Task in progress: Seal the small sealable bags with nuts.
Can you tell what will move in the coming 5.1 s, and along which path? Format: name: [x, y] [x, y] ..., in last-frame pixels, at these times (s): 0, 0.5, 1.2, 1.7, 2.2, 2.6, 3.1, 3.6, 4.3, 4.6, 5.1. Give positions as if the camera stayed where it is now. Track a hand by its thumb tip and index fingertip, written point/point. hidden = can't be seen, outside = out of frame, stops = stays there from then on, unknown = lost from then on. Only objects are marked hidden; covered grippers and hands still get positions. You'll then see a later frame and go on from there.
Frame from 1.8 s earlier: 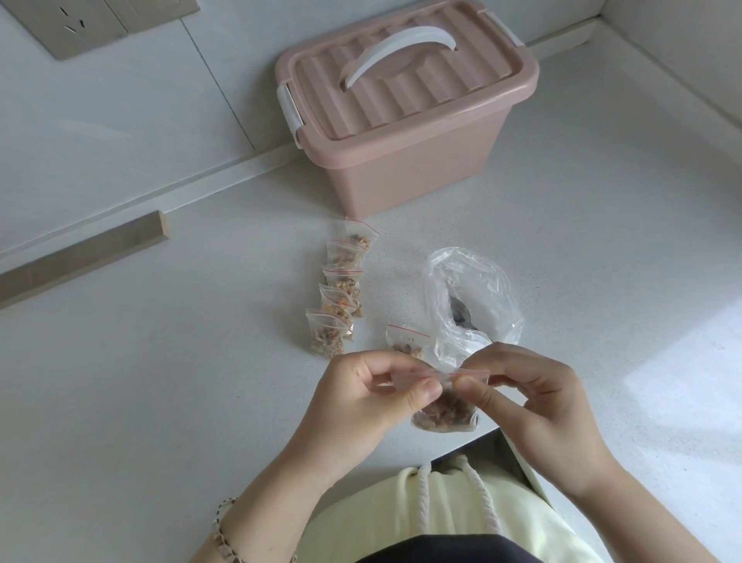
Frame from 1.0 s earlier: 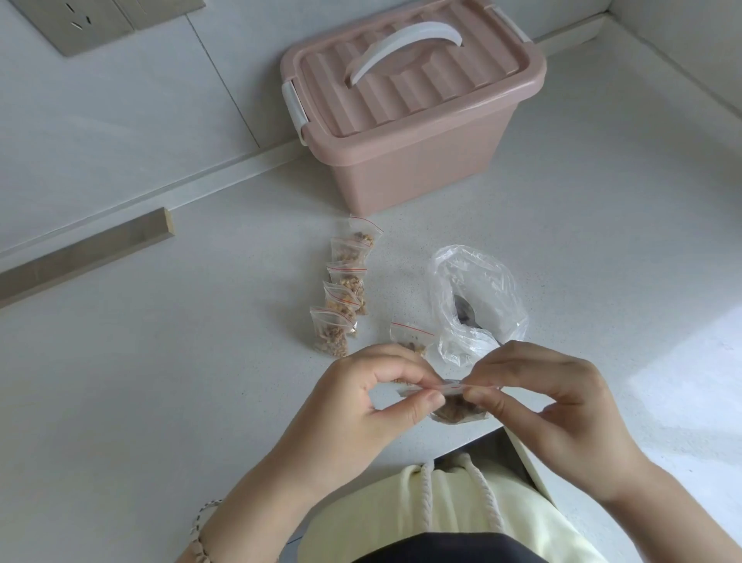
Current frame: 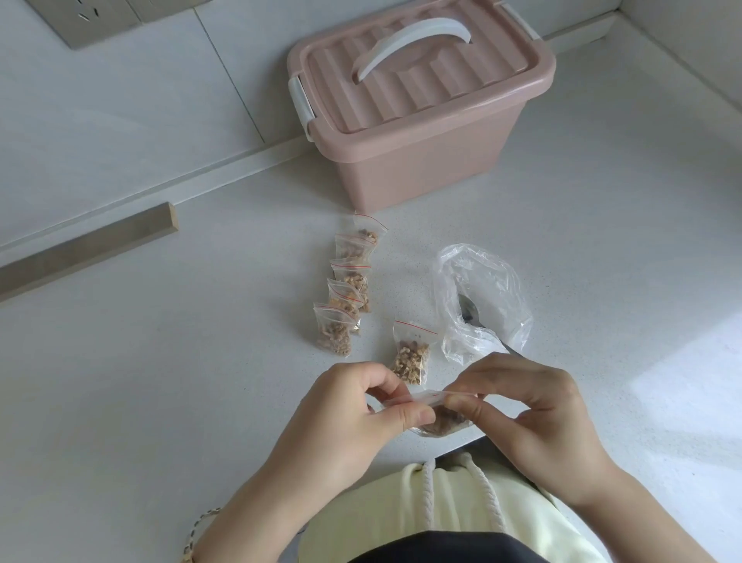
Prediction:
small zip bag of nuts: [443, 416] [424, 391] [415, 385] [410, 389] [392, 393] [370, 401] [380, 339] stops
small zip bag of nuts: [335, 331] [335, 331] [335, 331] [335, 331] [335, 331] [335, 331] [339, 329] [385, 376] [425, 386] [429, 379] [436, 386]
left hand: [443, 409]/[421, 402] [410, 362]/[418, 351] [418, 370]/[423, 359] [395, 370]/[405, 364] [379, 385]/[372, 379] [363, 351]/[365, 359] [340, 327]/[331, 309] [387, 362]/[373, 366] [439, 340]/[442, 339] [442, 344]/[445, 330] [466, 361]/[460, 345]
right hand: [448, 390]/[436, 399] [451, 365]/[446, 374] [409, 374]/[406, 375] [423, 383]/[420, 383] [412, 387]/[427, 384] [375, 373]/[380, 381] [417, 338]/[411, 319] [388, 374]/[388, 352] [454, 358]/[444, 358] [464, 358]/[453, 359] [453, 363]/[457, 355]

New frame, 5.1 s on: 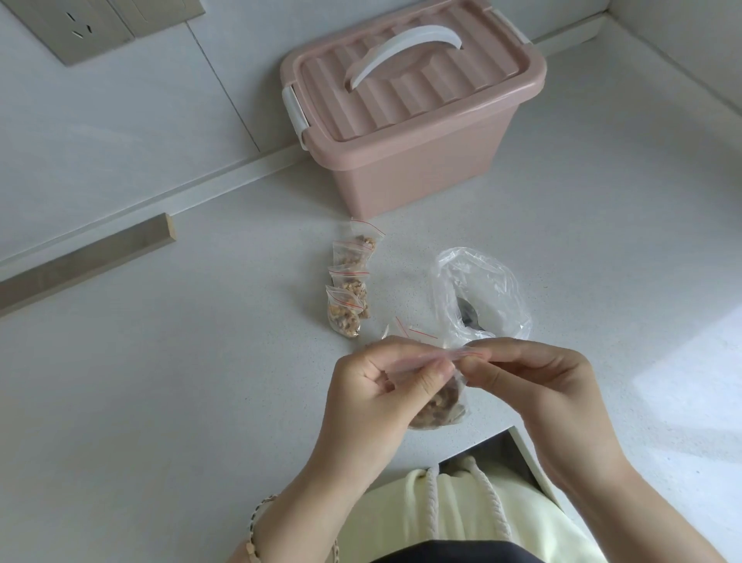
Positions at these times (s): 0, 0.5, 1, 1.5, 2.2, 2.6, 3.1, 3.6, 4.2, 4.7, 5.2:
small zip bag of nuts: [436, 394] [441, 385] [444, 391] [455, 373] [426, 381] [417, 391] [320, 373] [355, 384] stops
small zip bag of nuts: [344, 313] [344, 313] [344, 313] [344, 313] [344, 313] [344, 313] [344, 313] [343, 311] [384, 349] [436, 385] [440, 392]
left hand: [465, 368]/[459, 352] [453, 362]/[457, 363] [440, 369]/[442, 358] [411, 361]/[412, 353] [425, 360]/[431, 364] [412, 363]/[421, 377] [312, 359]/[315, 366] [325, 322]/[331, 320] [392, 344]/[396, 317] [432, 345]/[437, 350] [447, 346]/[446, 348]
right hand: [452, 370]/[456, 362] [450, 364]/[448, 361] [466, 354]/[466, 365] [489, 347]/[482, 352] [430, 369]/[424, 375] [431, 363]/[424, 366] [493, 358]/[493, 366] [351, 306]/[366, 290] [402, 322]/[402, 335] [438, 360]/[446, 364] [467, 361]/[459, 375]

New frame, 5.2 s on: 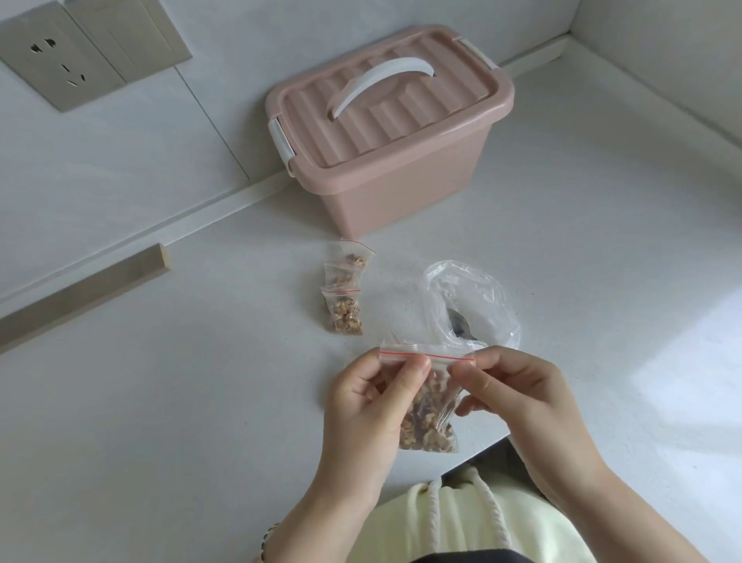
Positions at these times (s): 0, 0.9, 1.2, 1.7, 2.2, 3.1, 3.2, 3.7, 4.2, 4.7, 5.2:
small zip bag of nuts: [428, 403] [438, 417] [436, 406] [437, 398] [441, 397] [438, 409] [437, 406] [424, 410] [379, 384] [390, 322] [393, 323]
small zip bag of nuts: [344, 311] [344, 311] [344, 311] [344, 311] [344, 311] [344, 311] [344, 311] [344, 311] [344, 311] [345, 308] [376, 329]
left hand: [433, 358]/[434, 360] [443, 368]/[443, 368] [415, 365]/[417, 373] [425, 369]/[431, 367] [440, 374]/[443, 356] [426, 399]/[427, 400] [421, 397]/[412, 398] [417, 399]/[410, 395] [360, 380]/[351, 392] [338, 297]/[320, 272] [366, 317]/[369, 318]
right hand: [453, 371]/[445, 385] [464, 367]/[454, 382] [465, 359]/[454, 371] [465, 364]/[454, 374] [451, 363]/[448, 374] [454, 382]/[447, 398] [458, 378]/[451, 391] [426, 383]/[419, 389] [387, 360]/[398, 363] [392, 319]/[391, 325] [389, 342]/[396, 303]

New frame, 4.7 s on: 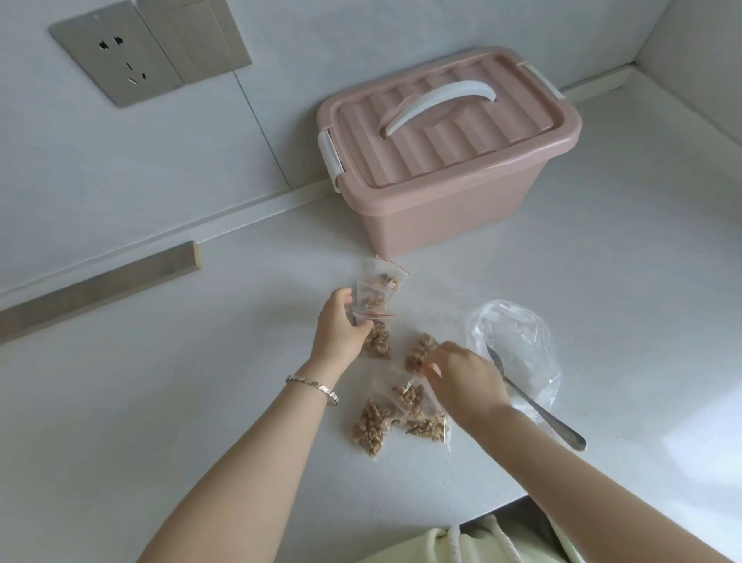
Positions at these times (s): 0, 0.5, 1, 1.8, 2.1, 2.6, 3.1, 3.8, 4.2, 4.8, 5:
small zip bag of nuts: [376, 332] [418, 373] [477, 454] [498, 479] [500, 482] [492, 472] [475, 477] [413, 404] [428, 326] stops
small zip bag of nuts: [373, 297] [373, 297] [373, 297] [373, 297] [373, 297] [373, 297] [373, 297] [373, 297] [373, 297] [376, 307] [397, 335]
left hand: [369, 319]/[352, 290] [406, 355]/[412, 359] [501, 424]/[492, 396] [505, 432]/[505, 420] [503, 429]/[511, 419] [505, 452]/[512, 446] [493, 462]/[495, 451] [407, 384]/[402, 384] [356, 314]/[350, 296] [375, 311]/[371, 309] [392, 331]/[381, 334]
right hand: [427, 353]/[424, 358] [432, 389]/[441, 345] [491, 409]/[469, 400] [530, 436]/[512, 434] [534, 434]/[522, 441] [510, 446]/[489, 440] [482, 445]/[477, 446] [424, 386]/[438, 373] [420, 315]/[413, 316] [436, 357]/[425, 351] [437, 355]/[429, 338]

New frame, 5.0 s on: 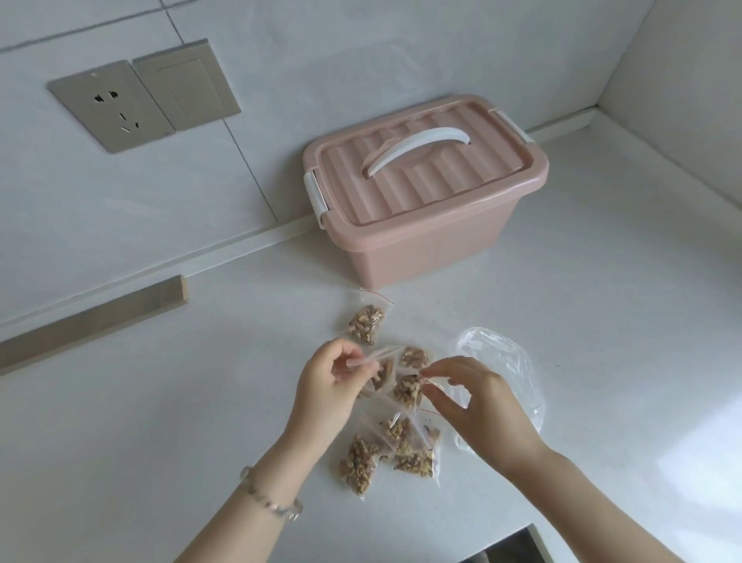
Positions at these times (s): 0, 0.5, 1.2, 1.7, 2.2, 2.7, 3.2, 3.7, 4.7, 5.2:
small zip bag of nuts: [378, 371] [431, 487] [443, 537] [447, 531] [445, 526] [458, 509] [454, 514] [454, 524] [401, 465] [391, 328]
left hand: [375, 365]/[365, 369] [458, 466]/[453, 440] [475, 490]/[462, 501] [489, 515]/[472, 486] [475, 523]/[464, 515] [460, 506]/[450, 494] [465, 515]/[466, 516] [458, 531]/[471, 513] [388, 464]/[388, 476] [327, 344]/[326, 334]
right hand: [419, 388]/[412, 372] [451, 459]/[441, 475] [481, 509]/[463, 513] [496, 506]/[474, 497] [477, 510]/[471, 512] [495, 511]/[481, 501] [452, 521]/[451, 523] [451, 522]/[448, 518] [424, 453]/[435, 448] [400, 344]/[395, 340]

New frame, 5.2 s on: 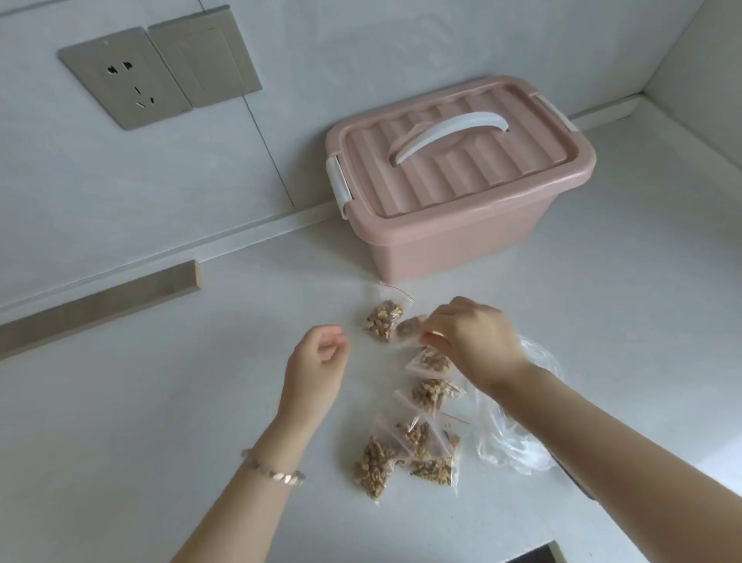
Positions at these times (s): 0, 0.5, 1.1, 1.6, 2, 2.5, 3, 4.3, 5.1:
small zip bag of nuts: [414, 329] [450, 339] stops
small zip bag of nuts: [385, 316] [389, 309] [434, 412] [483, 500] [493, 522] [502, 535] [510, 539] [516, 561] [513, 561]
left hand: [346, 342]/[345, 332] [394, 317]/[377, 315] [471, 450]/[434, 382] [491, 454]/[485, 445] [498, 470]/[496, 461] [503, 485]/[501, 464] [511, 495]/[515, 470] [479, 494]/[486, 511] [499, 513]/[503, 521]
right hand: [425, 347]/[421, 343] [455, 356]/[446, 356] [452, 421]/[439, 398] [501, 474]/[484, 476] [516, 500]/[505, 489] [549, 502]/[531, 490] [537, 499]/[525, 498] [535, 512]/[525, 524] [522, 516]/[514, 523]

